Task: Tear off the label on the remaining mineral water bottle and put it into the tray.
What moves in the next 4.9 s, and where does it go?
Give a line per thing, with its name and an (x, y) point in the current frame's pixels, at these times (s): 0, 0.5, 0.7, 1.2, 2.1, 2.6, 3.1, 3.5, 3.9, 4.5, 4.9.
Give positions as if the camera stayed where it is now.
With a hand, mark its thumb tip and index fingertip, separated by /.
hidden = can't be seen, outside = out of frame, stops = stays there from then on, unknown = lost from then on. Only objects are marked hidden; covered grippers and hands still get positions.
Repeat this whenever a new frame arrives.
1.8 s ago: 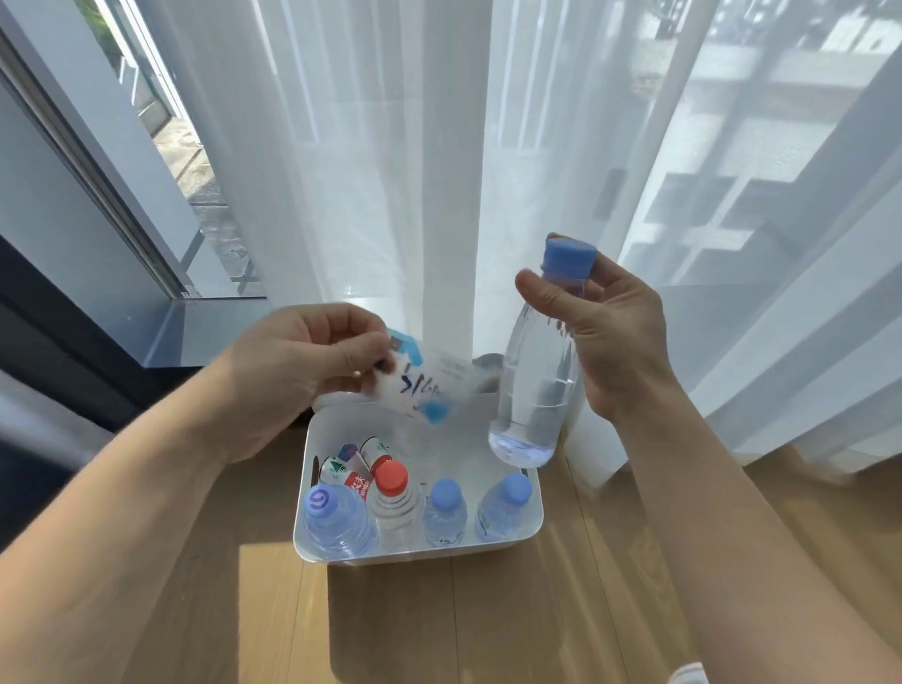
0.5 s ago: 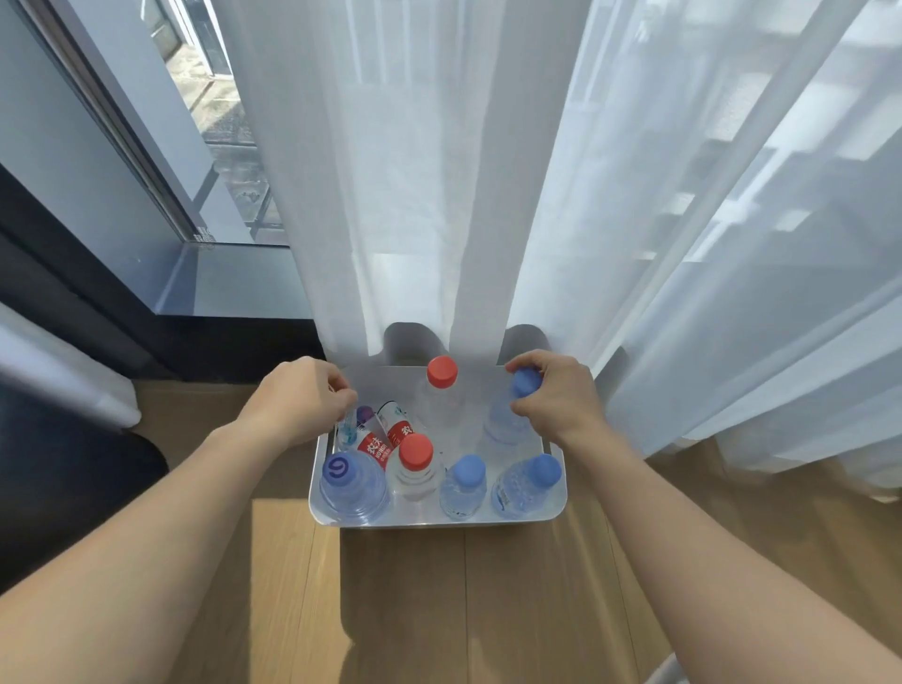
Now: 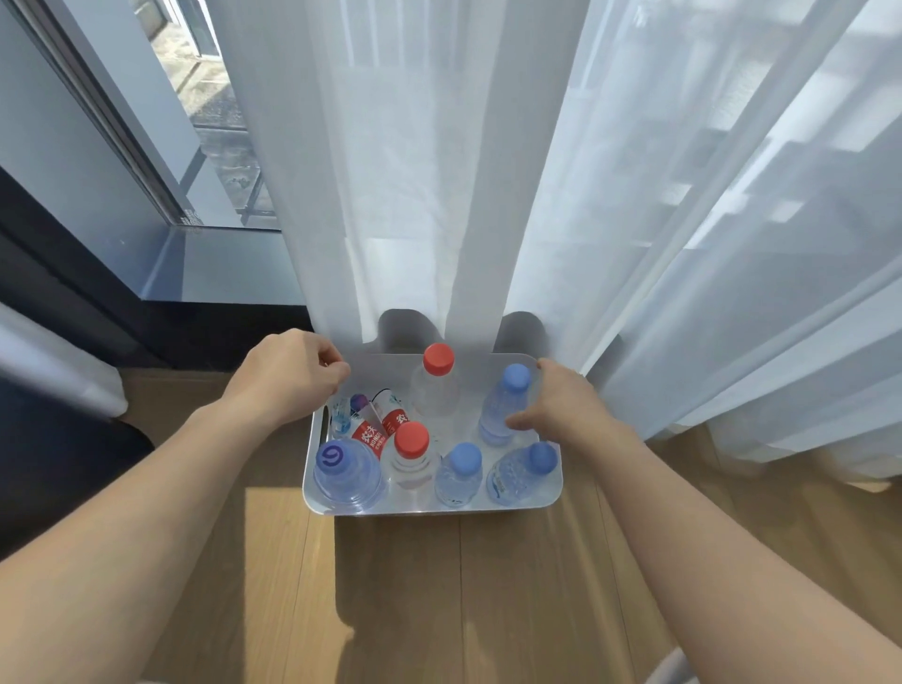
small blue-capped water bottle: (520, 474) (515, 465) (548, 399) (576, 357) (583, 355) (532, 423) (511, 461) stops
small blue-capped water bottle: (458, 475) (458, 475) (458, 475) (458, 475) (458, 475) (458, 475) (458, 475) (455, 474) (508, 371) (535, 339) (536, 344)
clear and blue bottle label: (510, 482) (509, 476) (534, 412) (565, 379) (386, 357) (349, 414) hidden hidden hidden hidden hidden
clear and blue bottle label: (455, 489) (455, 489) (455, 489) (455, 489) (455, 489) (455, 489) (455, 489) (451, 487) (497, 392) (529, 357) (525, 364)
left hand: (342, 359)/(343, 375) (343, 339)/(342, 358) (365, 296)/(367, 309) (518, 313)/(551, 317) (377, 329)/(379, 317) (339, 391)/(336, 396) (326, 353)/(328, 360) (319, 349)/(320, 352) (378, 302)/(386, 304) (511, 326)/(513, 307) (482, 328)/(485, 333)
right hand: (510, 418)/(526, 384) (520, 448)/(530, 436) (570, 364)/(582, 360) (665, 209)/(587, 208) (545, 292)/(570, 259) (522, 408)/(521, 376) (534, 440)/(505, 425) (458, 478)/(453, 440) (518, 339)/(522, 288) (601, 234)/(559, 229) (585, 242)/(547, 241)

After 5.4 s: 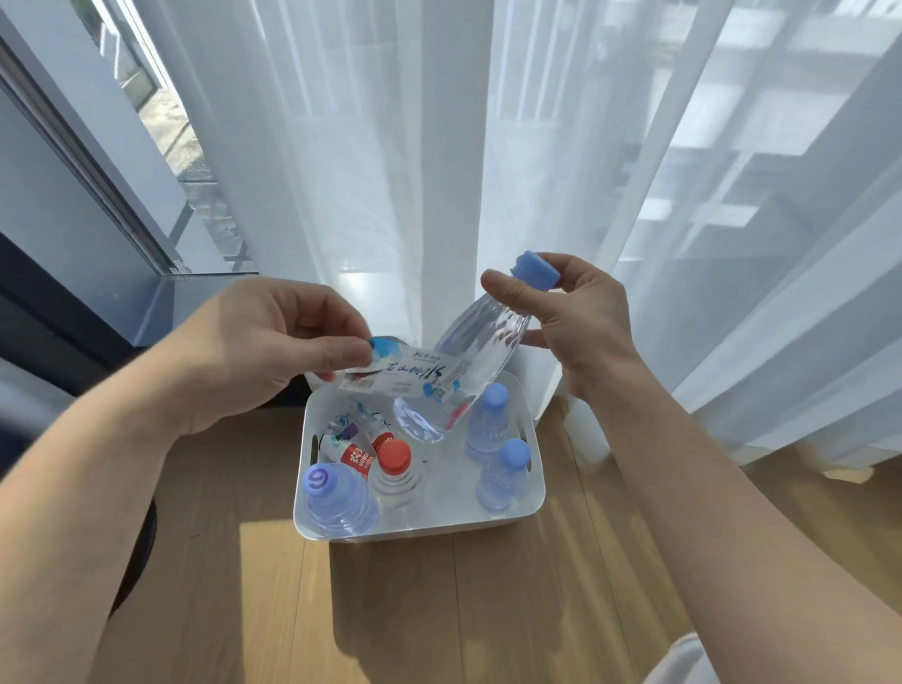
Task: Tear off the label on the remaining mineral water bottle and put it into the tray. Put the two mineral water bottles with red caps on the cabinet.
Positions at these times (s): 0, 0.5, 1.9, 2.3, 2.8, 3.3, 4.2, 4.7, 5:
small blue-capped water bottle: (475, 350) (470, 359) (439, 483) (439, 483) (439, 483) hidden hidden hidden hidden
red-capped water bottle: (396, 479) (396, 479) (406, 480) (383, 436) hidden hidden hidden hidden hidden
red-capped water bottle: (412, 403) (412, 403) (412, 404) (419, 374) hidden hidden hidden hidden hidden
clear and blue bottle label: (403, 372) (296, 335) hidden hidden hidden hidden hidden hidden hidden
left hand: (389, 360)/(373, 358) (300, 317)/(287, 318) (404, 490)/(404, 437) (404, 421)/(376, 407) unknown
right hand: (483, 277)/(516, 263) (455, 305)/(488, 278) (393, 423)/(410, 375) (399, 376)/(408, 350) unknown

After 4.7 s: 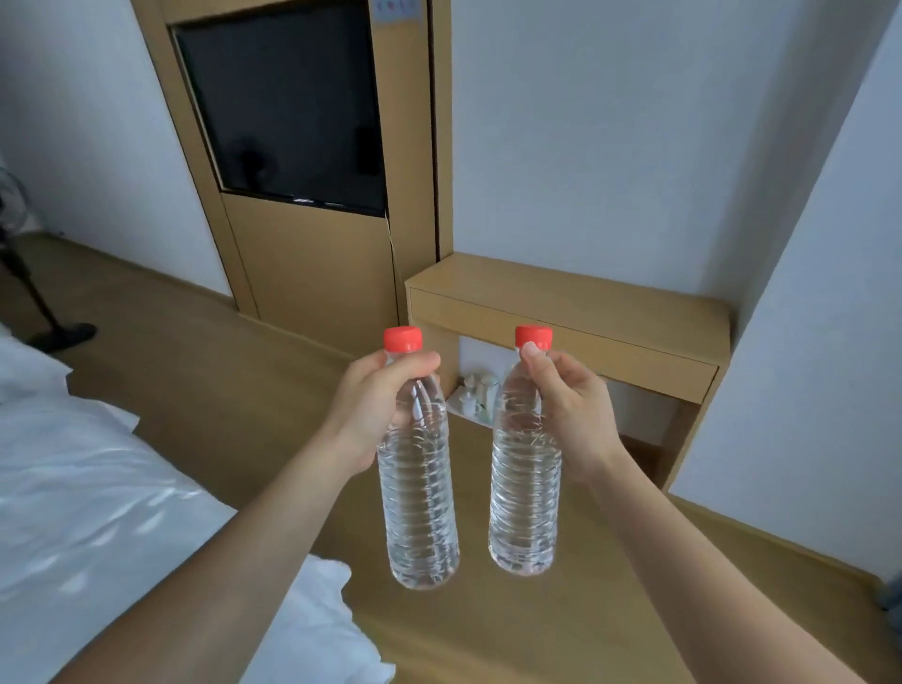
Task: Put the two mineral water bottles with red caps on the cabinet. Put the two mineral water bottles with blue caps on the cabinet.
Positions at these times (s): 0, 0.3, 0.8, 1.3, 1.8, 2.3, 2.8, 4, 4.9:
red-capped water bottle: (416, 463) (427, 336) (438, 241) (465, 217) (497, 203) (537, 207) (533, 208) (534, 199) hidden
red-capped water bottle: (526, 454) (499, 322) (473, 239) (487, 219) (513, 207) (551, 212) (546, 210) (544, 204) hidden
left hand: (436, 357)/(436, 367) (433, 274)/(431, 281) (456, 217)/(453, 218) (483, 202)/(483, 214) (507, 200)/(504, 202) (545, 213)/(544, 210) (544, 215)/(539, 215) (573, 194)/(572, 196) (799, 421)/(787, 415)
right hand: (527, 346)/(512, 381) (494, 265)/(491, 290) (483, 218)/(480, 232) (494, 209)/(496, 215) (510, 211)/(513, 207) (551, 214)/(557, 213) (549, 215)/(555, 212) (604, 211)/(603, 208) (758, 490)/(767, 484)

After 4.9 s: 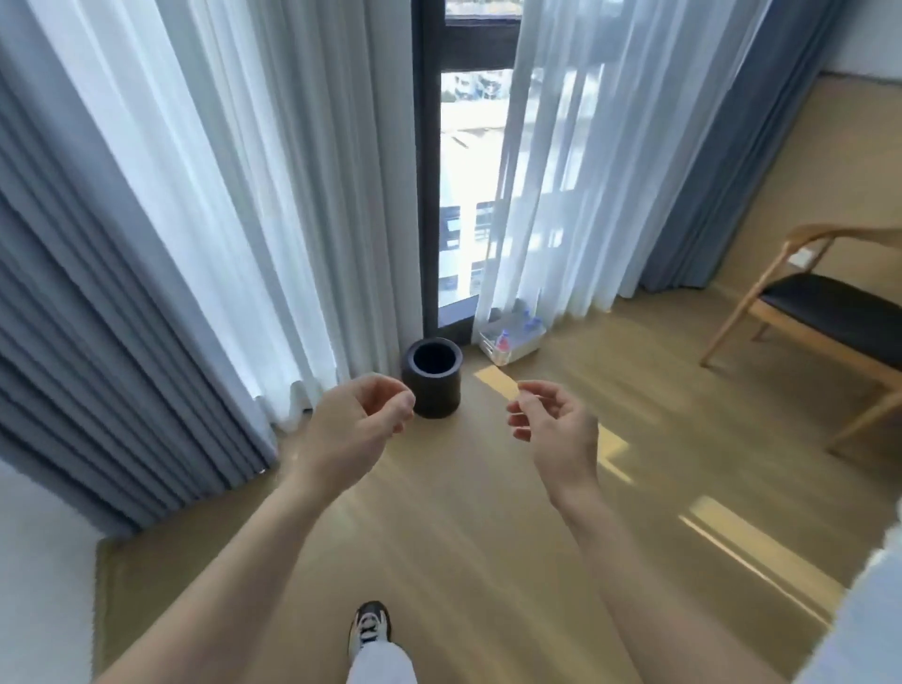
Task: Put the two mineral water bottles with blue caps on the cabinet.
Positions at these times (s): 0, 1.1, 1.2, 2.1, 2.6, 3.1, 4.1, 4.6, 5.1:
small blue-capped water bottle: hidden (524, 335) (524, 335) (524, 335) (524, 335) (524, 335) (523, 335) (519, 319) (516, 300)
large ribbed bottle with violet-blue cap: hidden (502, 342) (502, 342) (502, 342) (502, 342) (502, 342) (504, 341) (505, 327) (500, 306)
left hand: (410, 394)/(416, 402) (516, 172)/(520, 175) (526, 170)/(530, 173) (577, 151)/(580, 153) (534, 169)/(537, 169) (526, 271)/(529, 270) (512, 341)/(502, 334) (510, 325)/(503, 323) (495, 290)/(500, 294)
right hand: (524, 392)/(516, 387) (580, 183)/(575, 177) (587, 178)/(585, 171) (603, 155)/(601, 151) (559, 172)/(556, 170) (550, 260)/(547, 257) (524, 334)/(517, 331) (521, 319)/(517, 317) (509, 287)/(507, 293)

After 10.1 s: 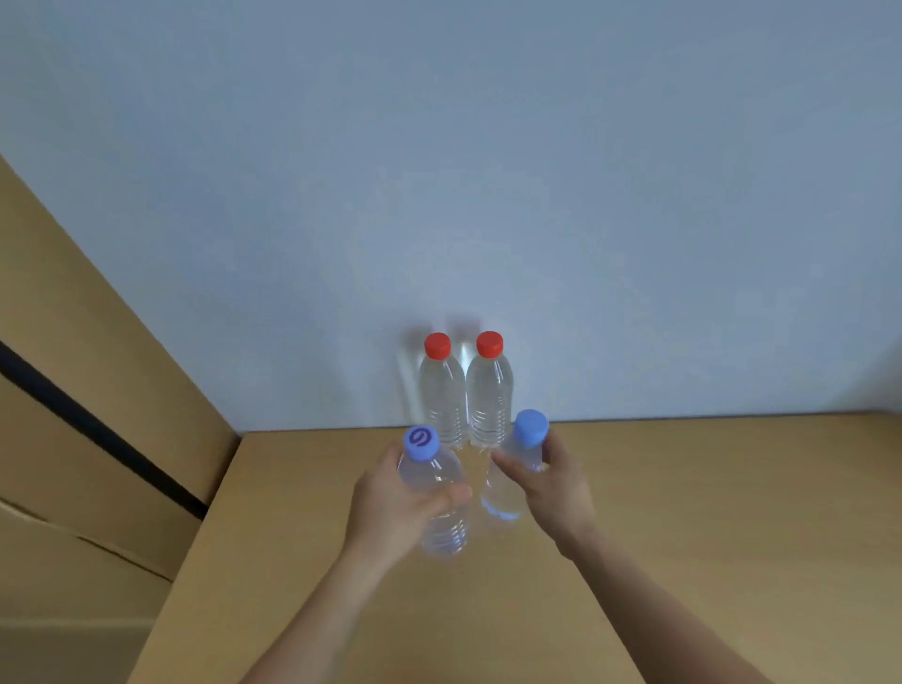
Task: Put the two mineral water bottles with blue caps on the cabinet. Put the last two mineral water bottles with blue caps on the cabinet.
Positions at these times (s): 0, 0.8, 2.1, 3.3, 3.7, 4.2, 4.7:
small blue-capped water bottle: (513, 467) (484, 440) hidden hidden hidden hidden hidden
large ribbed bottle with violet-blue cap: (433, 491) (438, 434) hidden hidden hidden hidden hidden
left hand: (470, 494)/(443, 464) (468, 450)/(439, 422) unknown
right hand: (493, 452)/(504, 446) (468, 437)/(482, 420) unknown

